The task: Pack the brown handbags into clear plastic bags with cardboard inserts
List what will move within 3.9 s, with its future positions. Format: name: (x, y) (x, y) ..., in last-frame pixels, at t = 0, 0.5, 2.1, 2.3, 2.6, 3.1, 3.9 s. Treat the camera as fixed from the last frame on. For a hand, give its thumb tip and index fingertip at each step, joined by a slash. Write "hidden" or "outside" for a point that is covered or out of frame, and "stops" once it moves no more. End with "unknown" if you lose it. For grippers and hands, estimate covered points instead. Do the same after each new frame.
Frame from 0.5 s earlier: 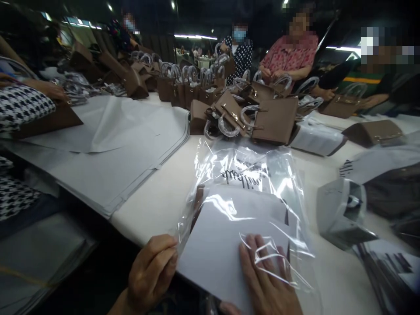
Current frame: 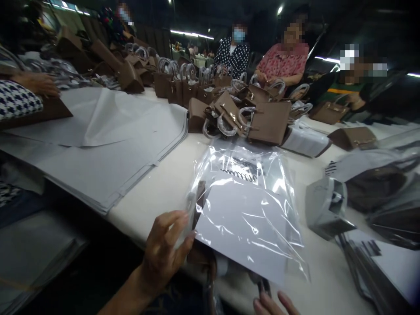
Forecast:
clear plastic bag with logo: (246, 210) (244, 187) (240, 131) (251, 120) (275, 168) (285, 229) (268, 233)
brown handbag with white wrap: (230, 245) (234, 210) (240, 134) (240, 130) (276, 166) (289, 232) (273, 245)
white cardboard sheet: (241, 223) (242, 191) (233, 155) (235, 152) (263, 206) (275, 264) (255, 274)
left hand: (189, 232)/(191, 219) (190, 216)/(190, 201) (190, 100)/(190, 108) (187, 62)/(190, 80) (191, 73)/(187, 96) (293, 195)/(301, 148) (254, 176)/(239, 176)

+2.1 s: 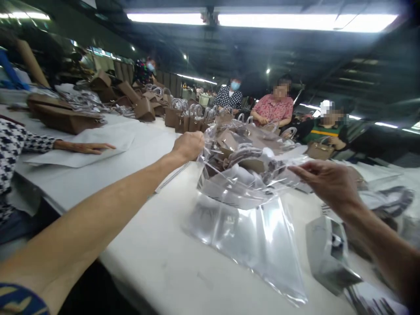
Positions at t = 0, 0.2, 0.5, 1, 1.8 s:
clear plastic bag with logo: (243, 171) (253, 165) (275, 212) (289, 279) (274, 282)
brown handbag with white wrap: (243, 173) (244, 172) (277, 211) (293, 282) (279, 296)
white cardboard sheet: (236, 191) (239, 190) (266, 248) outside outside
left hand: (202, 141)/(200, 146) (205, 119)/(205, 129) (208, 128)/(202, 142) (293, 244)/(296, 198) (260, 223)/(246, 220)
right hand: (291, 170)/(296, 173) (336, 146)/(336, 148) outside/(395, 157) (412, 251)/outside (418, 274)/outside

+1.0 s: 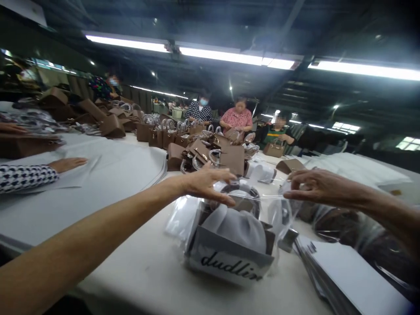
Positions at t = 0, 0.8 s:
clear plastic bag with logo: (235, 232) (223, 234)
brown handbag with white wrap: (233, 229) (222, 236)
white cardboard sheet: (231, 258) (216, 262)
left hand: (229, 205)/(235, 180) (210, 198)/(203, 199)
right hand: (287, 195)/(300, 197) (290, 206)/(300, 210)

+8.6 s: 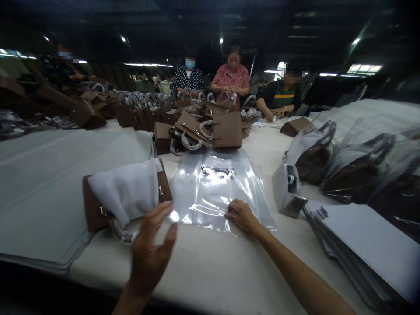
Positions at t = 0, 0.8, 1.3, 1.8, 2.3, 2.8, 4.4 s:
clear plastic bag with logo: (217, 191) (225, 188) (225, 190) (222, 192) (221, 194) (230, 194) (219, 177)
left hand: (173, 228)/(171, 210) (226, 223)/(222, 225) (224, 224)/(219, 224) (223, 220)/(221, 218) (234, 216)/(229, 221) (222, 215)/(216, 216) (208, 189)/(212, 181)
right hand: (226, 217)/(228, 213) (248, 224)/(252, 226) (248, 221)/(252, 224) (248, 214)/(252, 218) (245, 212)/(250, 218) (243, 233)/(239, 224) (211, 202)/(214, 195)

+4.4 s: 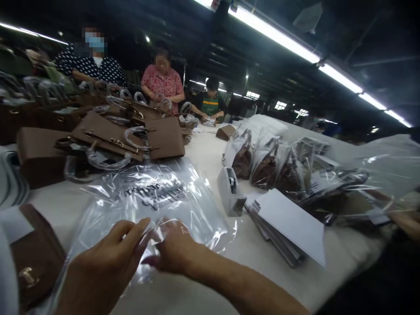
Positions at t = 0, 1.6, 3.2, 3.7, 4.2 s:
brown handbag with white wrap: (16, 258) (16, 258) hidden outside outside
clear plastic bag with logo: (154, 214) (159, 245) outside outside (136, 278)
tan cardboard insert: hidden outside hidden outside (124, 246)
left hand: (139, 238)/(145, 220) (158, 224)/(159, 212) unknown
right hand: (149, 251)/(155, 234) (240, 309)/(228, 291) unknown

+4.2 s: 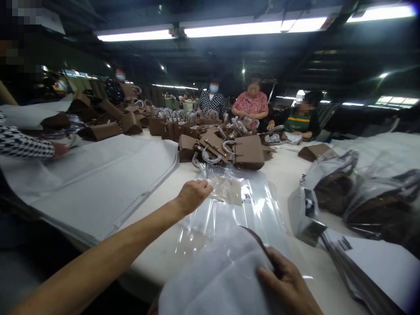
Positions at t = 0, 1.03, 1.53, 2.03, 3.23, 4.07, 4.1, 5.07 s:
brown handbag with white wrap: (217, 280) (234, 233) (234, 233) (234, 233) hidden hidden hidden hidden
clear plastic bag with logo: (230, 206) (237, 190) (241, 183) (236, 192) (232, 184) (240, 198) (241, 199) (245, 194)
tan cardboard insert: (226, 190) (219, 183) (219, 183) (219, 183) (225, 179) (238, 192) (238, 193) (240, 189)
white cardboard sheet: (381, 271) (381, 271) outside (247, 239) (252, 227) stops
right hand: (250, 261)/(248, 262) (313, 234)/(323, 225) (379, 251)/(377, 260) (227, 279)/(224, 281) (282, 209)/(280, 207) (291, 223)/(287, 225) (292, 222)/(287, 224) (287, 215)/(291, 228)

